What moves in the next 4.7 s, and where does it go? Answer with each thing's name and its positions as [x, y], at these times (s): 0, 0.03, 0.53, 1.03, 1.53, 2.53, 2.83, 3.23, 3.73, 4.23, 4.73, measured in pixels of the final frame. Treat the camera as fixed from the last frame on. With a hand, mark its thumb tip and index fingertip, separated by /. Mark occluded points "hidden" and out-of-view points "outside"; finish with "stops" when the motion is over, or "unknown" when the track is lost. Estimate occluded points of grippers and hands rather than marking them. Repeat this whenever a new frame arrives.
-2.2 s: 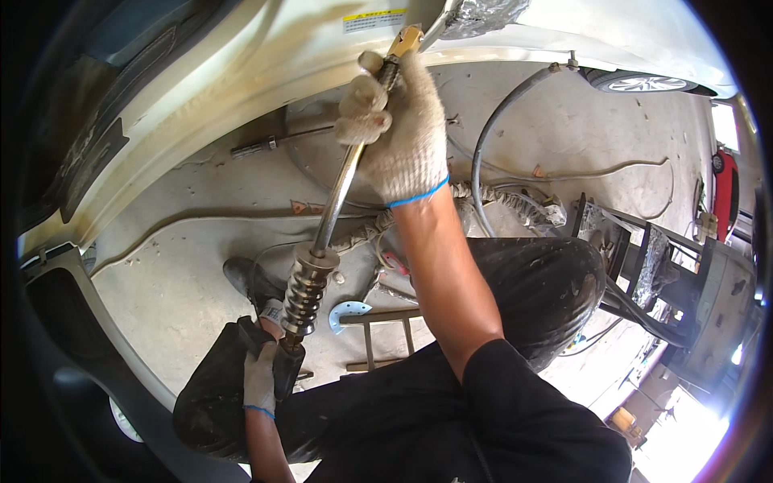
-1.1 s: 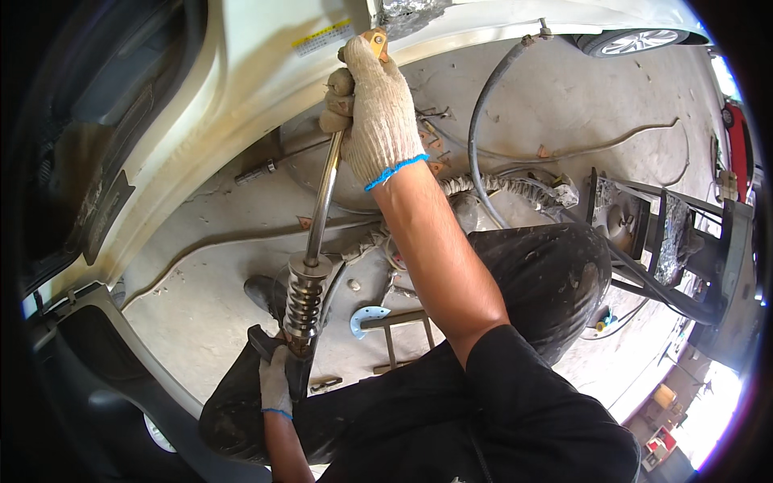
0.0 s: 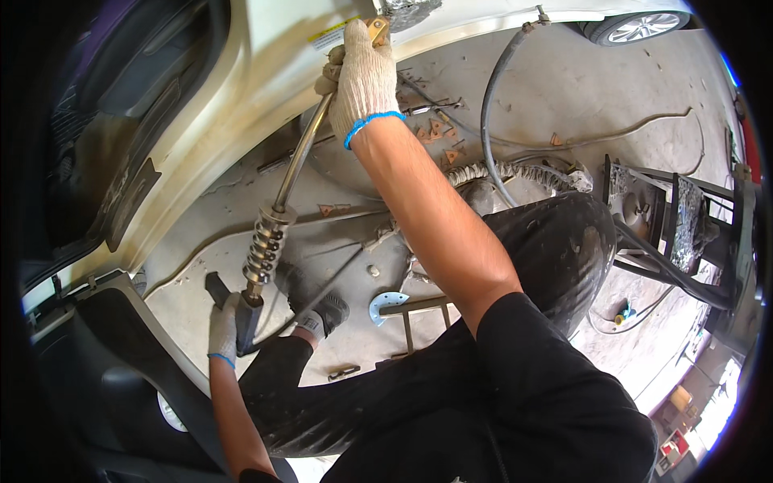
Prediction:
slide hammer dent puller with black grip and brass tip: [286, 191] [281, 191] [269, 190] [273, 184] [271, 184] [272, 190] [280, 185] [282, 185] [279, 187] [298, 188] [355, 181]
left hand: [230, 294]/[240, 306] [224, 292]/[234, 302] [207, 295]/[217, 308] [217, 298]/[224, 308] [211, 295]/[221, 311] [204, 294]/[218, 310] [207, 289]/[220, 306] [207, 291]/[224, 310] [209, 294]/[223, 311] [222, 297]/[226, 304] [218, 301]/[221, 304]
right hand: [355, 25]/[351, 38] [355, 25]/[351, 37] [347, 29]/[348, 35] [344, 30]/[347, 36] [341, 31]/[343, 35] [326, 54]/[326, 63] [246, 186]/[251, 182] [289, 98]/[288, 105] [279, 122]/[278, 129] [250, 186]/[247, 193] [327, 152]/[317, 163]

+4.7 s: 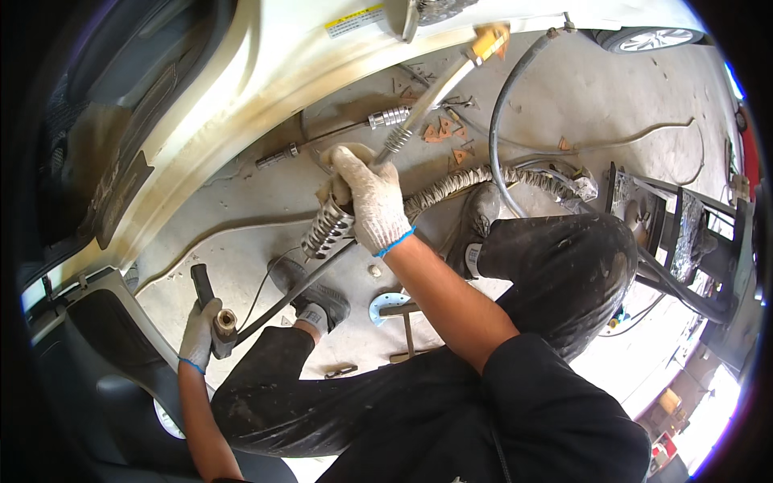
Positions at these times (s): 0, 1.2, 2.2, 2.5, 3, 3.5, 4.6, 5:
slide hammer dent puller with black grip and brass tip: [362, 181] [578, 428] [563, 381] [519, 249] [459, 213] [475, 221] [438, 224] [428, 226]
left hand: [213, 304]/[215, 305] [326, 388]/[302, 356] [385, 335]/[382, 329] [391, 314]/[389, 314] [377, 328]/[369, 331] [388, 330]/[375, 339] [374, 320]/[359, 327] [380, 336]/[359, 340]
right hand: [338, 151]/[325, 162] [694, 415]/[671, 438] unknown

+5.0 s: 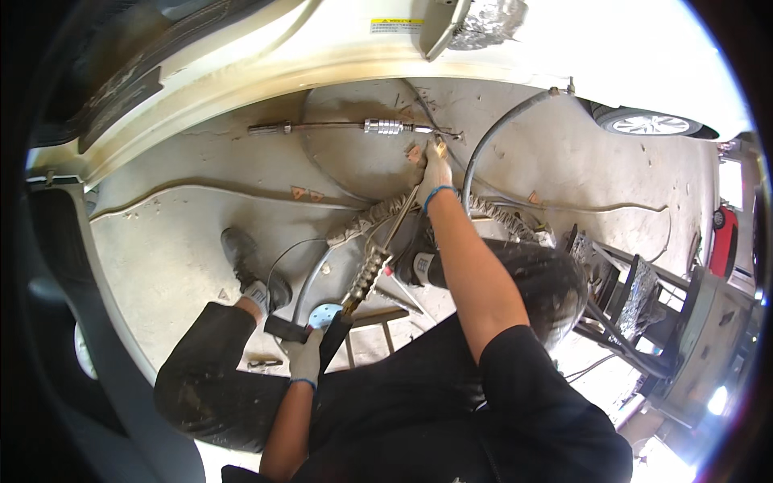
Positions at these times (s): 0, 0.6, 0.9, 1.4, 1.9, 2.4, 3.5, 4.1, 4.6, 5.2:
slide hammer dent puller with black grip and brass tip: [391, 235] [393, 233] [388, 233] [383, 233] [373, 225] [376, 232] [389, 219] [388, 215] [388, 215] [414, 219]
left hand: [317, 333]/[294, 333] [322, 343]/[294, 347] [320, 343]/[292, 347] [319, 345]/[292, 348] [311, 343]/[303, 346] [320, 359]/[322, 362] [331, 360]/[333, 359] [332, 357]/[332, 357] [330, 358]/[332, 357] [343, 346]/[337, 355]
right hand: [429, 143]/[422, 154] [419, 162]/[413, 173] [412, 162]/[407, 174] [408, 159]/[403, 171] [396, 96]/[399, 111] [426, 69]/[424, 89] [440, 59]/[438, 84] [434, 58]/[436, 84] [437, 57]/[435, 82] [445, 103]/[443, 117]

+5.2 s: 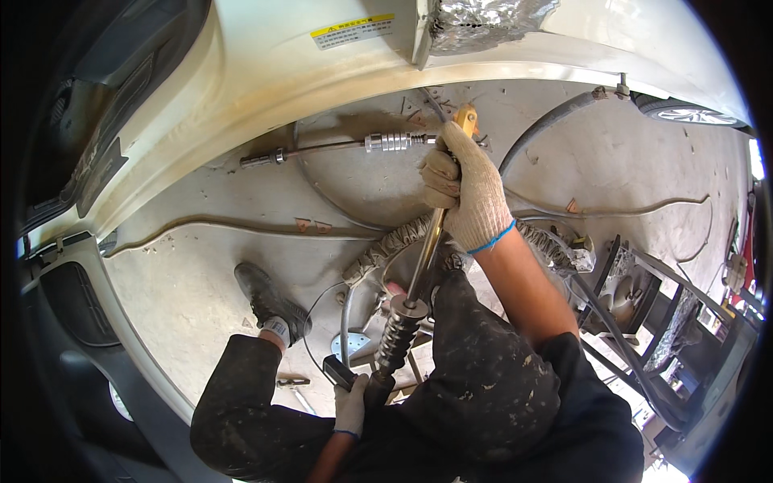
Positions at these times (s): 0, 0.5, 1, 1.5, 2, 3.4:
slide hammer dent puller with black grip and brass tip: [424, 262] [413, 265] [346, 257] [339, 260] [339, 258] [264, 267]
left hand: [360, 378]/[356, 383] [357, 380]/[352, 384] [282, 373]/[272, 368] [275, 381]/[267, 373] [271, 392]/[265, 385] [214, 433]/[228, 440]
right hand: [447, 126]/[445, 147] [430, 117]/[419, 141] [398, 70]/[387, 120] [386, 67]/[369, 112] [394, 59]/[385, 102] [369, 23]/[371, 64]

